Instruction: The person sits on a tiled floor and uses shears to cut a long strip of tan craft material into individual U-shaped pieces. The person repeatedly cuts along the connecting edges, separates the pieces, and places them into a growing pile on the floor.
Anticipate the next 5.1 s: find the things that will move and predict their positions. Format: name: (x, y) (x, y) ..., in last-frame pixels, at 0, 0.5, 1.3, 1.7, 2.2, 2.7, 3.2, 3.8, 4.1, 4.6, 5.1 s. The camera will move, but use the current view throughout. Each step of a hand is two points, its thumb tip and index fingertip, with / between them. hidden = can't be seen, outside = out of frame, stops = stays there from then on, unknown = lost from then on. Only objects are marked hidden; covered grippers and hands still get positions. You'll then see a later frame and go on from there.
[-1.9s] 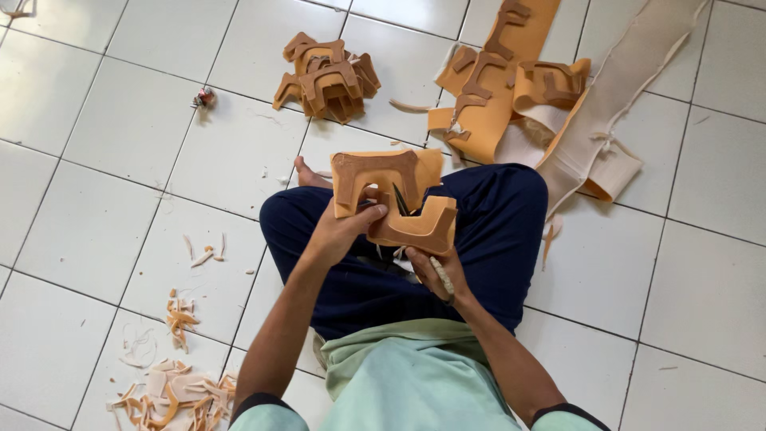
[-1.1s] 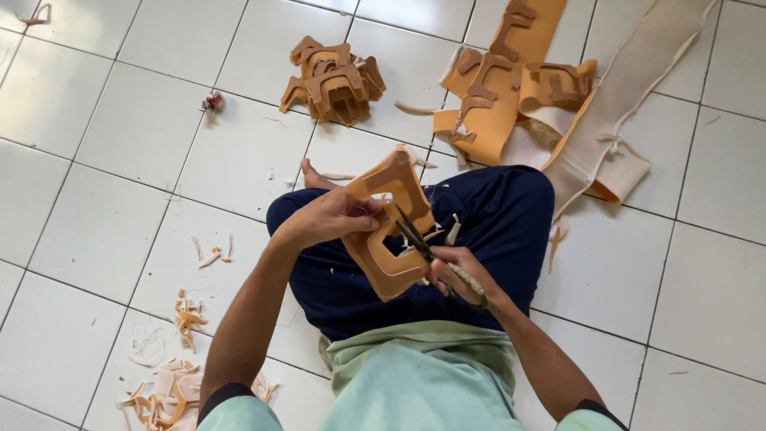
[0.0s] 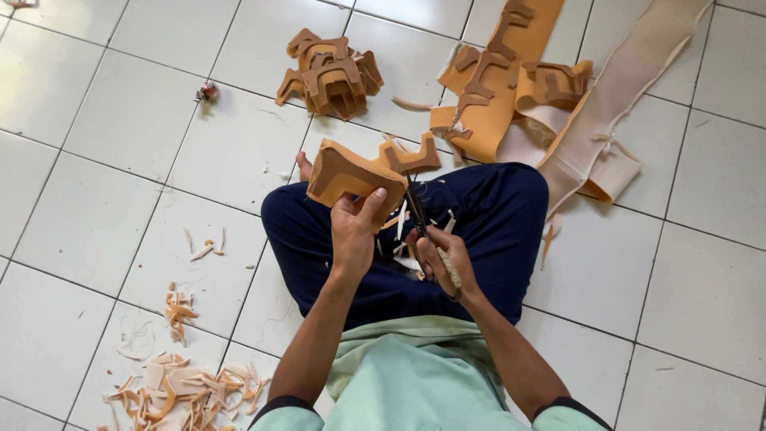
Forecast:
metal shears with wrapped handle: (426, 233) (433, 235) (440, 240) (439, 242) (434, 225) (438, 236) (434, 253) (445, 247) (455, 223) (464, 219) (456, 195)
tan U-shaped piece: (356, 182) (360, 162) (391, 191) (394, 201) (404, 214) (373, 227) (378, 222) (383, 236) (397, 213) (318, 109) (292, 107)
left hand: (378, 192)/(376, 180) (383, 195)/(375, 167) (405, 196)/(402, 186) (395, 193)/(394, 180) (398, 193)/(403, 179) (387, 207)/(391, 192) (376, 186)/(373, 179) (381, 205)/(381, 198) (371, 178)/(375, 176) (298, 107)/(296, 117) (332, 101)/(333, 98)
right hand: (422, 239)/(409, 244) (432, 248)/(417, 243) (426, 241)/(418, 239) (427, 244)/(418, 249) (432, 234)/(415, 235) (442, 253)/(433, 255) (457, 256)/(426, 277) (467, 237)/(440, 272) (440, 231)/(434, 228) (456, 223)/(444, 230) (443, 194)/(436, 203)

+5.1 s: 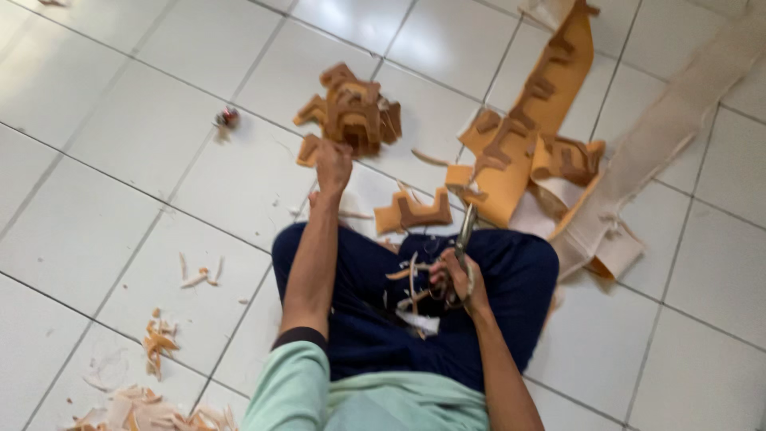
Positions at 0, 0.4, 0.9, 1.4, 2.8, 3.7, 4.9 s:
metal shears with wrapped handle: (461, 251) (454, 252) (429, 288) (424, 278) (466, 259) (451, 293) (447, 315)
tan U-shaped piece: (413, 213) (427, 211) (367, 210) (378, 230) (377, 241) (368, 235) (407, 279)
left hand: (350, 140)/(352, 138) (409, 216)/(421, 192) (372, 201)/(369, 191) (384, 223)/(383, 210) (394, 235)/(394, 223) (401, 256)/(396, 240) (417, 278)/(414, 246)
right hand: (449, 249)/(439, 256) (439, 248)/(432, 254) (415, 297)/(413, 296) (416, 291)/(411, 282) (436, 274)/(440, 263) (447, 309)/(435, 307) (443, 327)/(426, 328)

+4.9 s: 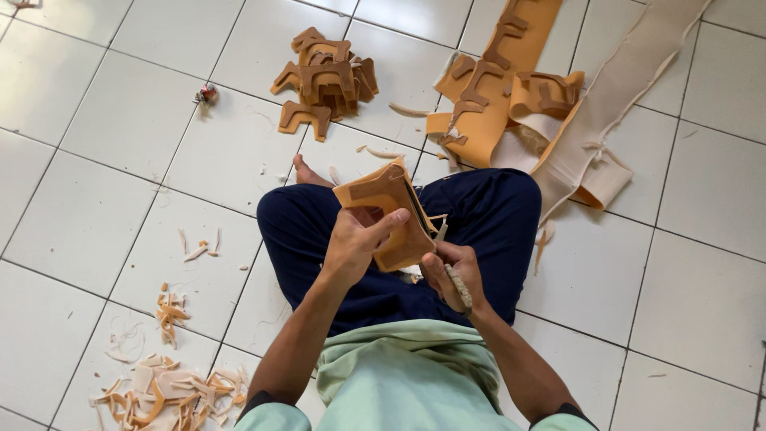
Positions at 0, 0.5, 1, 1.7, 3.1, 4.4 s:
metal shears with wrapped handle: (436, 249) (431, 237) (438, 250) (443, 213) (465, 184) (524, 242)
tan U-shaped piece: (389, 213) (402, 233) (373, 238) (312, 77) stops
long tan strip with beige backing: (604, 102) (604, 102) (604, 102) (604, 102) (604, 102) (557, 160)
left hand: (399, 211)/(394, 184) (397, 206)/(402, 196) (389, 216)/(395, 204) (337, 128)/(336, 110) (340, 159)/(351, 143) (364, 168)/(375, 160)
right hand: (431, 257)/(419, 266) (424, 244)/(421, 258) (429, 258)/(436, 264) (441, 213)/(432, 233) (450, 183)/(452, 186) (517, 222)/(516, 221)

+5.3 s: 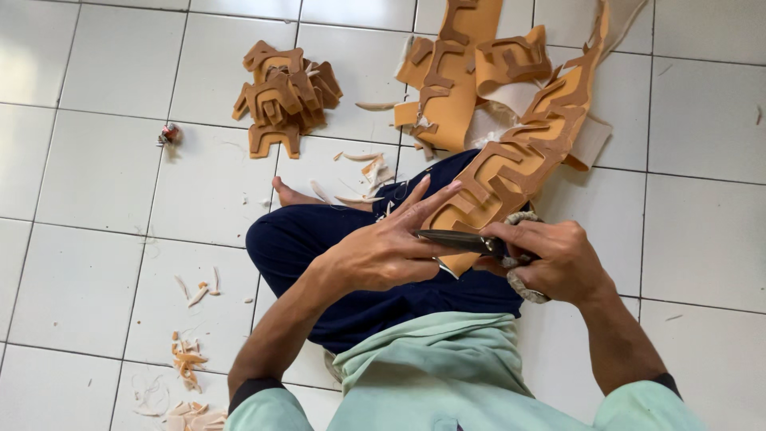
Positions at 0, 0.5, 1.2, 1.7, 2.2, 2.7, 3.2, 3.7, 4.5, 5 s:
metal shears with wrapped handle: (488, 245) (487, 249) (483, 248) (479, 239) (472, 236) (466, 241) (463, 240) (470, 217) (434, 214) (455, 227)
left hand: (428, 275)/(410, 267) (423, 284)/(411, 274) (422, 281)/(408, 272) (422, 270)/(412, 263) (417, 268)/(411, 260) (412, 268)/(409, 261) (416, 262)/(409, 258) (418, 244)/(410, 240) (415, 225)/(407, 226) (413, 254)/(410, 250)
right hand: (485, 263)/(486, 226) (490, 268)/(483, 234) (482, 267)/(480, 231) (472, 261)/(471, 229) (467, 258)/(466, 224) (462, 261)/(461, 226) (461, 257)/(458, 223) (442, 213)/(454, 203) (418, 219)/(423, 205) (448, 249)/(448, 215)

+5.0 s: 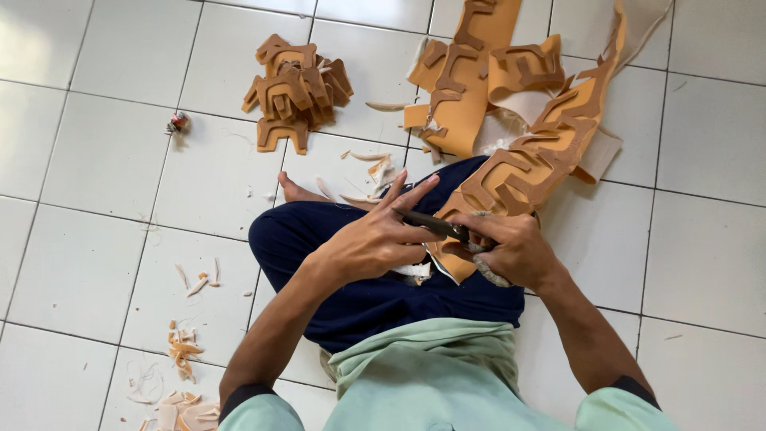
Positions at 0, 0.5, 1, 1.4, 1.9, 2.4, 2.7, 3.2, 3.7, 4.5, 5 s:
right hand: (450, 254)/(452, 220) (454, 256)/(453, 225) (463, 262)/(455, 229) (457, 261)/(454, 232) (456, 256)/(455, 227) (468, 253)/(465, 226) (466, 253)/(465, 223) (460, 253)/(455, 226) (456, 253)/(455, 224) (455, 245)/(450, 216) (448, 260)/(443, 232)

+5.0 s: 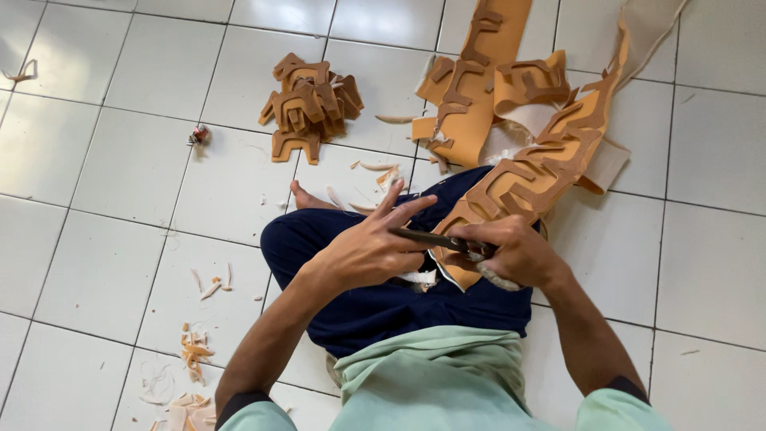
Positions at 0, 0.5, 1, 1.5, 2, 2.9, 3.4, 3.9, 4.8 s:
metal shears with wrapped handle: (461, 245) (477, 232) (458, 204) (465, 204) (471, 203) (543, 192) (577, 214) (592, 191) outside
long tan strip with beige backing: (563, 146) (563, 146) (563, 146) (563, 146) (563, 146) (563, 146) (563, 146) (519, 185) (580, 129)
left hand: (412, 266)/(404, 262) (415, 261)/(413, 259) (423, 246)/(417, 238) (418, 250)/(417, 238) (425, 242)/(427, 230) (408, 215)/(426, 198) (504, 280)/(514, 281) (402, 252)/(392, 223) (385, 193)/(390, 179)
right hand: (452, 265)/(447, 238) (451, 242)/(459, 216) (418, 237)/(444, 223) (428, 230)/(447, 215) (433, 225)/(452, 215) (502, 196)/(514, 196) (544, 204)/(564, 206) (583, 173)/(563, 158) outside

